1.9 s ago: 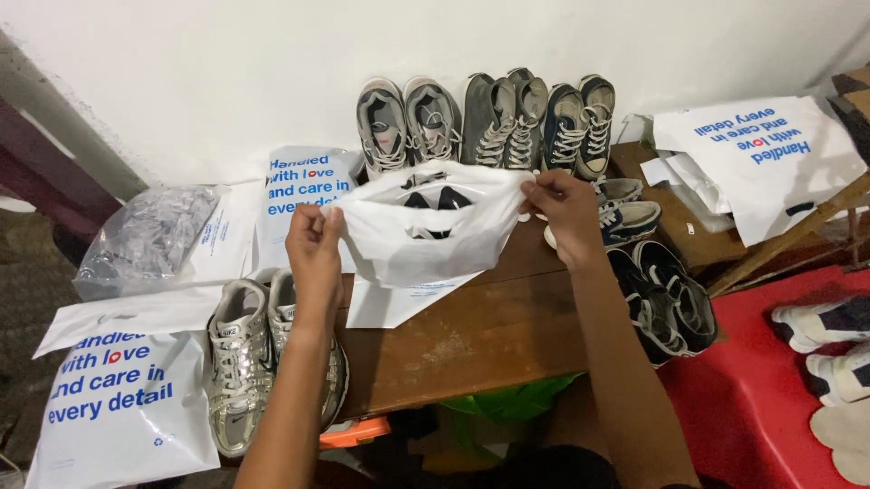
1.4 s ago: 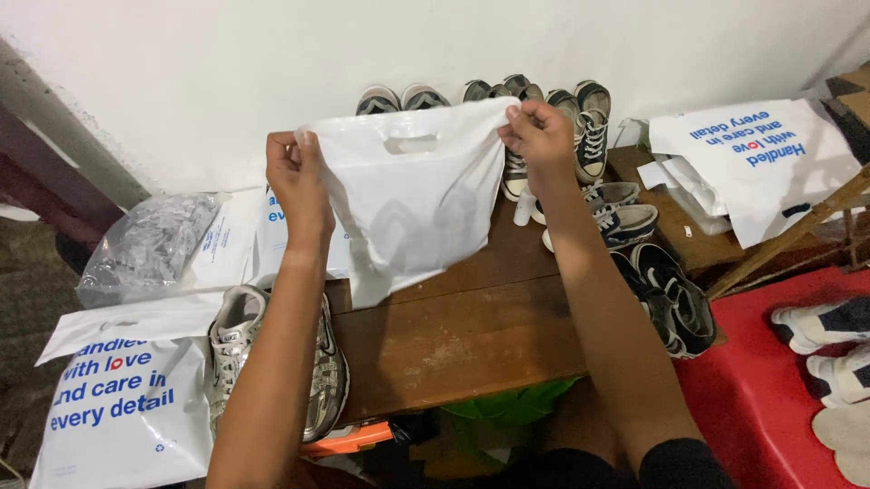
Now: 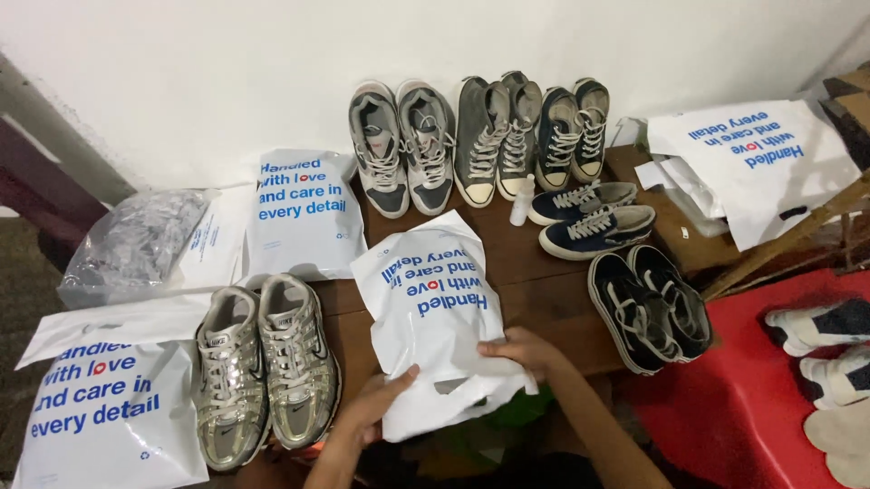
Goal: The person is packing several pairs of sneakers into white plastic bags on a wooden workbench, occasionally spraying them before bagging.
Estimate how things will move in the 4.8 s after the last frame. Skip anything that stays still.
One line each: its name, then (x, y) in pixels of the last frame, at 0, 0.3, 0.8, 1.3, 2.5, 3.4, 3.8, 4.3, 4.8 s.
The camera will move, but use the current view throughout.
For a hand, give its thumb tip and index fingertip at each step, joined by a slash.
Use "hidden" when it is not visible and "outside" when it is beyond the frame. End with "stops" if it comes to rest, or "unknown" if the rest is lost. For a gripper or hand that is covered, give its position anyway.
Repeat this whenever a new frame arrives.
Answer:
white printed plastic bag with sneakers inside: (438, 323) (440, 322) (453, 335) (451, 336) (468, 344) (471, 327) (466, 323) (445, 335) (437, 326)
left hand: (417, 367)/(416, 377) (407, 356)/(397, 358) (417, 381)/(414, 365) (418, 357)/(423, 370) (443, 387)/(453, 390) (353, 325)/(358, 332) (360, 343)/(354, 336) (422, 438)/(412, 434) unknown
right hand: (478, 350)/(479, 353) (488, 335)/(488, 335) (512, 353)/(497, 330) (481, 353)/(476, 349) (509, 330)/(510, 319) (534, 302)/(529, 285) (541, 284)/(540, 272) (467, 300)/(466, 285) (550, 289)/(553, 281)

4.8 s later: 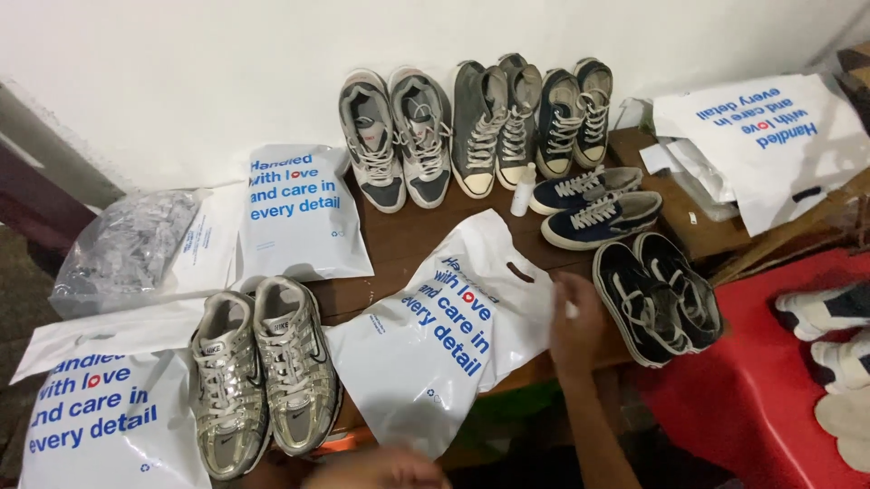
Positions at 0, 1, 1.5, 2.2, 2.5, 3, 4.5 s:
white printed plastic bag with sneakers inside: (438, 329) (470, 315) (471, 319) (466, 316) (464, 318) (468, 320) (468, 312)
right hand: (554, 288)/(557, 278) (581, 318)/(612, 303) (489, 223)/(498, 188) (475, 227)/(478, 201) (475, 231)/(476, 205) (513, 256)/(516, 228) (570, 301)/(566, 278)

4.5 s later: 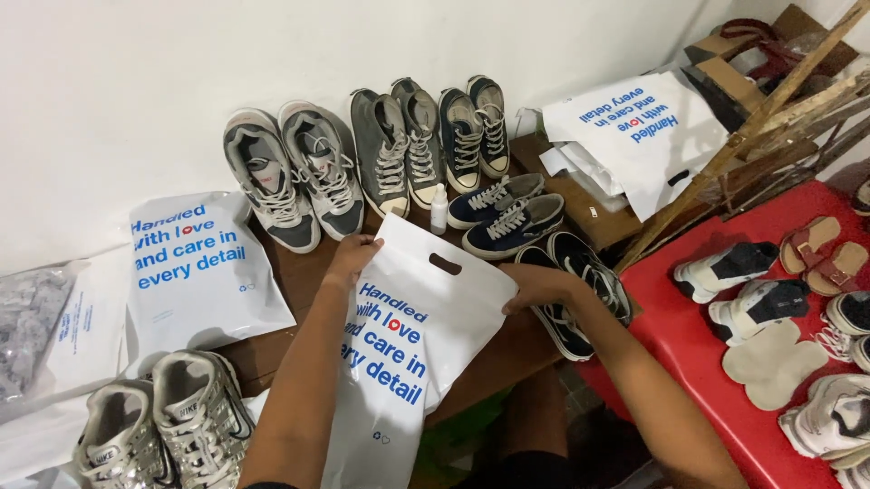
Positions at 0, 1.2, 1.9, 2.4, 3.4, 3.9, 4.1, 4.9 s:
white printed plastic bag with sneakers inside: (401, 340) (382, 357) (374, 369) (371, 370) (371, 370) (371, 370) (371, 370) (344, 402)
pair of silver Nike sneakers: (163, 428) (163, 428) (163, 428) (163, 428) (193, 466) (170, 480) (167, 480) (406, 316)
left hand: (380, 241)/(378, 243) (319, 305)/(307, 310) (362, 310)/(362, 299) (168, 403)/(163, 390) (141, 398)/(134, 415) outside outside (267, 364)/(267, 361)
right hand: (495, 310)/(488, 288) (430, 271)/(422, 261) (372, 307)/(361, 296) (425, 268)/(443, 274) (383, 283)/(388, 254) outside/(120, 434) outside/(147, 431) (381, 319)/(396, 267)

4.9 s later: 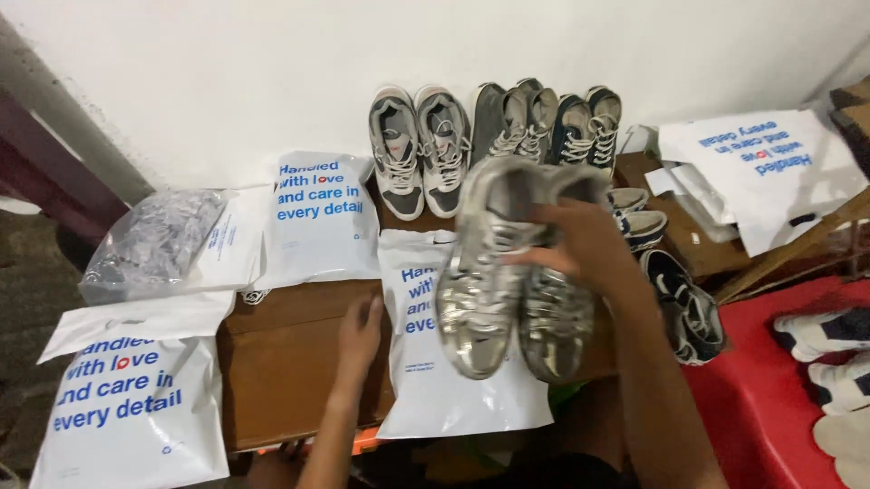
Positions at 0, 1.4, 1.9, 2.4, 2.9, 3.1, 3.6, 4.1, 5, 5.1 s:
white printed plastic bag with sneakers inside: (432, 346) (302, 348) (308, 344) (304, 336) (312, 328) stops
pair of silver Nike sneakers: (523, 269) (448, 343) (483, 322) (487, 312) stops
left hand: (375, 297)/(371, 298) (234, 268)/(242, 270) (233, 270)/(231, 263) (240, 261)/(223, 250) (330, 300)/(316, 274) (416, 355)/(388, 309) (493, 376)/(464, 321) (477, 281)/(460, 264) (444, 334)/(425, 306) (449, 336)/(430, 308)
right hand: (499, 268)/(518, 228) (412, 328)/(422, 308) (456, 300)/(456, 267) (346, 400)/(356, 346) (428, 355)/(420, 326) (514, 309)/(534, 273) (495, 321)/(526, 271) (487, 271)/(495, 257) (545, 214)/(562, 198) (537, 205)/(563, 184)

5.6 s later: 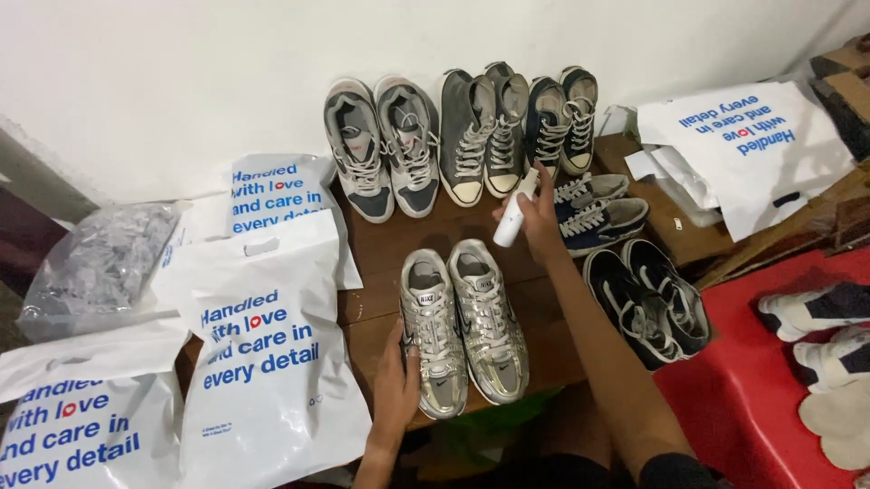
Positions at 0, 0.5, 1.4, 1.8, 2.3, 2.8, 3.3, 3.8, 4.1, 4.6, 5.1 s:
small white spray bottle: (514, 212) (496, 259) (458, 274) (516, 250) (519, 255) (528, 192) (507, 193) stops
left hand: (413, 350)/(401, 322) (411, 355)/(401, 324) (406, 361)/(401, 329) (407, 360)/(401, 328) (411, 356)/(402, 326) (408, 355)/(399, 324) (407, 351)/(400, 324) (402, 358)/(393, 328) (330, 394)/(328, 373) (167, 330)/(150, 313) (194, 285)/(184, 275)
right hand: (518, 195)/(534, 163) (483, 253)/(474, 208) (457, 281)/(439, 251) (506, 265)/(502, 216) (515, 265)/(507, 229) (518, 179)/(544, 157) (500, 183)/(521, 161) (494, 201)/(518, 183) (391, 294)/(404, 259) (321, 277)/(339, 258) (291, 278)/(315, 263)

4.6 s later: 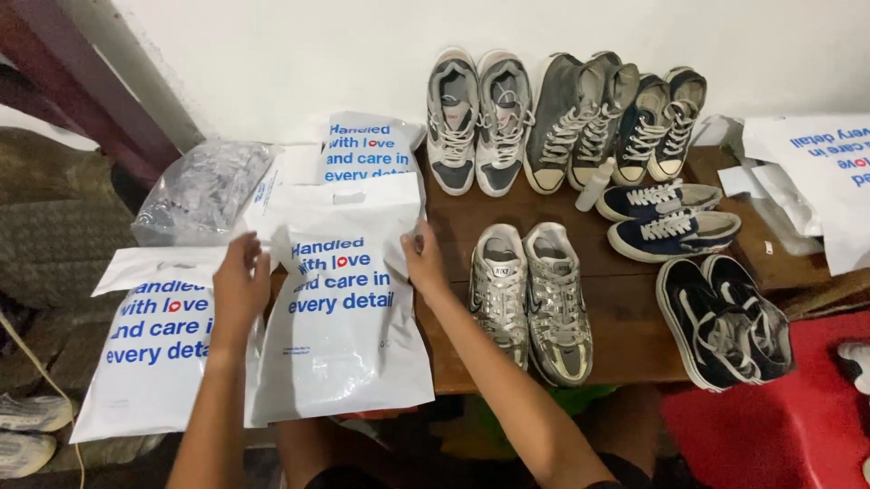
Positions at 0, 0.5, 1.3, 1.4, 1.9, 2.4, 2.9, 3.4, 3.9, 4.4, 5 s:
white printed plastic bag with sneakers inside: (340, 302) (347, 304) (346, 321) (347, 323) (341, 332) (348, 332) (339, 331) stops
left hand: (267, 253)/(254, 235) (287, 220)/(277, 210) (279, 246)/(290, 233) (292, 259)/(300, 245) (306, 234)/(291, 230) (258, 195)/(258, 198) (280, 222)/(286, 221) (266, 225)/(253, 204) (283, 227)/(264, 198) (256, 223)/(269, 221) (271, 230)/(267, 231)
right hand: (403, 233)/(419, 220) (375, 230)/(393, 221) (363, 258)/(350, 227) (334, 255)/(339, 229) (323, 281)/(317, 263) (317, 253)/(313, 255) (284, 211)/(305, 209) (310, 221)/(313, 210) (277, 211)/(274, 195) (298, 205)/(305, 204) (307, 200)/(307, 203)

